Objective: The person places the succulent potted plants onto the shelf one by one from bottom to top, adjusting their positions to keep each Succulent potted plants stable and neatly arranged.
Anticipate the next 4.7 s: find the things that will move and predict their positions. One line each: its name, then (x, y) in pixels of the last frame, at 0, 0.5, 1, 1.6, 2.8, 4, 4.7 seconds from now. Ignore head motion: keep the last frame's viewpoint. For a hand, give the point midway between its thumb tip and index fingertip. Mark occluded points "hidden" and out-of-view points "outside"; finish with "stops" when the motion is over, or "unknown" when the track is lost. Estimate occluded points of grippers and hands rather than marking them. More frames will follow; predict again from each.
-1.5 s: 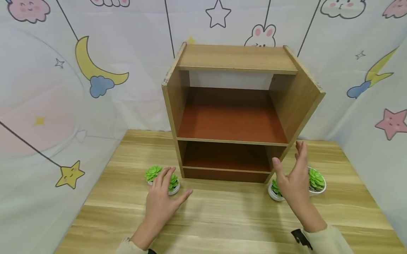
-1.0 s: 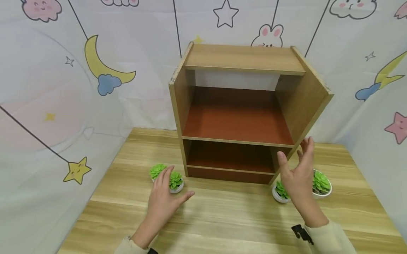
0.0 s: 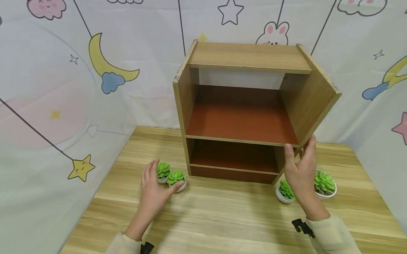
left hand: (168, 169) (159, 165) (155, 167) (154, 165) (155, 171) (160, 171) (159, 171)

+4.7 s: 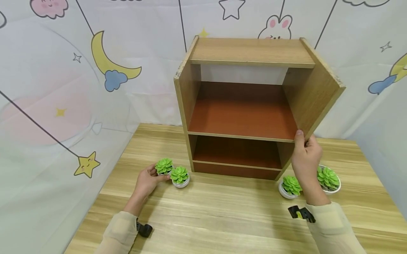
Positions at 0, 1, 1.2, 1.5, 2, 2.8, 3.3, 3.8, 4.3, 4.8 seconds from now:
small succulent in white pot: (164, 167) (158, 163) (159, 163) (162, 164) (176, 168) (182, 169) (188, 170) (193, 169) stops
left hand: (162, 168) (158, 164) (159, 164) (164, 166) (177, 168) (181, 170) (186, 170) (189, 170) stops

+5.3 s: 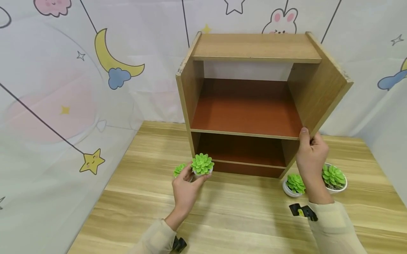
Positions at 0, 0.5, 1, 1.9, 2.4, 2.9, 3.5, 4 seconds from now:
small succulent in white pot: (203, 165) (204, 164) (210, 159) (210, 154) (211, 152) (212, 151) (215, 149) (215, 148)
left hand: (199, 166) (201, 165) (206, 160) (207, 155) (208, 152) (208, 151) (210, 150) (211, 149)

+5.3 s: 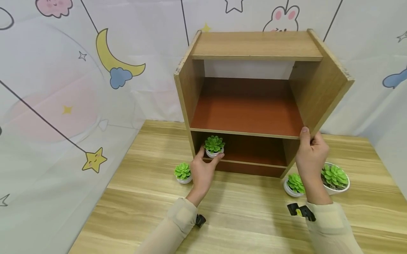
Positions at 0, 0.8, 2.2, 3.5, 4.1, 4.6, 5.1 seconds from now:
left hand: (209, 148) (208, 149) (208, 157) (194, 161) (186, 161) (180, 163) (178, 167)

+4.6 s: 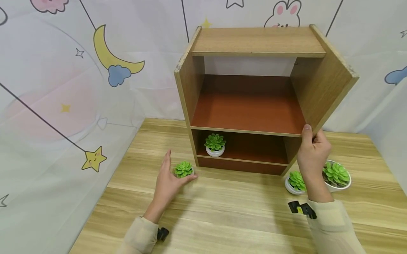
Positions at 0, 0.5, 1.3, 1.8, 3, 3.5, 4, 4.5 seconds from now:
left hand: (180, 161) (178, 166) (178, 168) (180, 170) (181, 171) (182, 171) (183, 172) (186, 173)

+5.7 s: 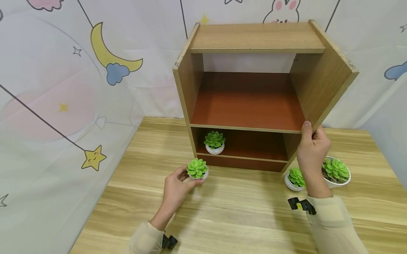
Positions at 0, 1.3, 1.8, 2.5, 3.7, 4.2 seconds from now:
small succulent in white pot: (198, 170) (215, 167) (221, 165) (230, 163) (241, 158) (249, 154)
left hand: (193, 172) (211, 170) (217, 168) (226, 166) (237, 160) (243, 155)

